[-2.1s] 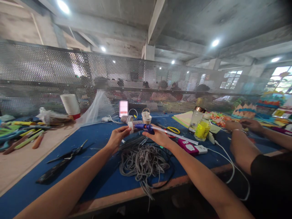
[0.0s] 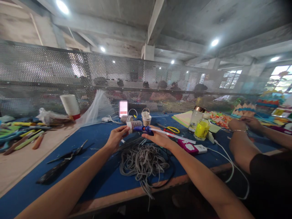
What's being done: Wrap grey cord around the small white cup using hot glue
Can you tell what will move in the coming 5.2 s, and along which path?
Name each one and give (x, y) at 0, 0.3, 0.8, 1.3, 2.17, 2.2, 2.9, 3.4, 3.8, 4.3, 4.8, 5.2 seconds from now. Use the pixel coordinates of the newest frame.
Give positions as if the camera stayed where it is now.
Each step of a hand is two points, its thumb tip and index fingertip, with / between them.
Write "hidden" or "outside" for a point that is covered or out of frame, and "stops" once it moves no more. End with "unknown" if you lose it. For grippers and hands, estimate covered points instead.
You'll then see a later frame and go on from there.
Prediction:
small white cup wrapped in grey cord: (134, 126) (134, 126) (135, 127) (136, 128) (133, 125) (133, 125) (137, 128) (141, 132) (144, 135) stops
blue hot glue gun: (145, 130) (145, 129) (147, 128) (149, 124) (162, 124) (162, 124) (164, 126) (166, 128) stops
left hand: (130, 128)/(131, 127) (130, 128)/(131, 127) (132, 129)/(133, 128) (132, 130)/(134, 128) (128, 127)/(128, 125) (128, 127)/(129, 125) (132, 129)/(135, 127) (136, 132)/(139, 130) (139, 136)/(142, 135) (141, 138)/(144, 138) (140, 137)/(142, 137) (139, 136)/(141, 136)
right hand: (144, 135)/(143, 132) (144, 135)/(144, 132) (145, 133)/(145, 129) (147, 129)/(148, 131) (166, 129)/(168, 126) (166, 129)/(167, 126) (151, 126)/(149, 120) (146, 130)/(145, 129) (146, 129)/(145, 129) (146, 129)/(146, 128) (148, 127)/(149, 128) (149, 126)/(149, 127)

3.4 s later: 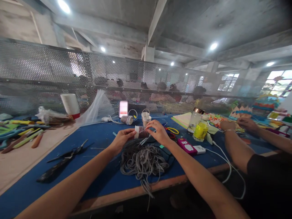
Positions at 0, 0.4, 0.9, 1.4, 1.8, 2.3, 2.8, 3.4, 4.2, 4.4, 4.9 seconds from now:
small white cup wrapped in grey cord: (142, 132) (144, 135) (147, 137) (146, 137) (146, 136) (146, 135) (145, 136) (146, 139) stops
left hand: (137, 132)/(140, 130) (140, 136)/(142, 135) (142, 138)/(145, 138) (141, 137)/(143, 137) (140, 136)/(142, 136) (139, 135)/(142, 135) (139, 135)/(141, 135) (141, 137)/(143, 137) stops

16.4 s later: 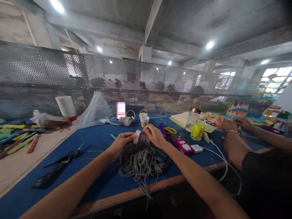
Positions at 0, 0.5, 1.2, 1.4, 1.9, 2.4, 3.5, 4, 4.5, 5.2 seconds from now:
small white cup wrapped in grey cord: (141, 137) (140, 136) (138, 131) (137, 131) (134, 129) (130, 127) stops
blue hot glue gun: (161, 128) (161, 128) (160, 128) (160, 128) (159, 128) (163, 122) (144, 129) stops
left hand: (137, 136)/(139, 136) (136, 135)/(138, 135) (132, 132)/(134, 131) (132, 132)/(134, 130) (129, 130)/(130, 128) (126, 129)/(127, 127) (130, 131)/(131, 128) stops
right hand: (145, 130)/(144, 130) (145, 131)/(145, 131) (162, 127)/(164, 125) (161, 133)/(165, 128) (163, 131)/(164, 128) (164, 125)/(166, 121) (142, 134)/(147, 134) (141, 134)/(146, 134) (142, 134)/(145, 134) (141, 135)/(147, 135)

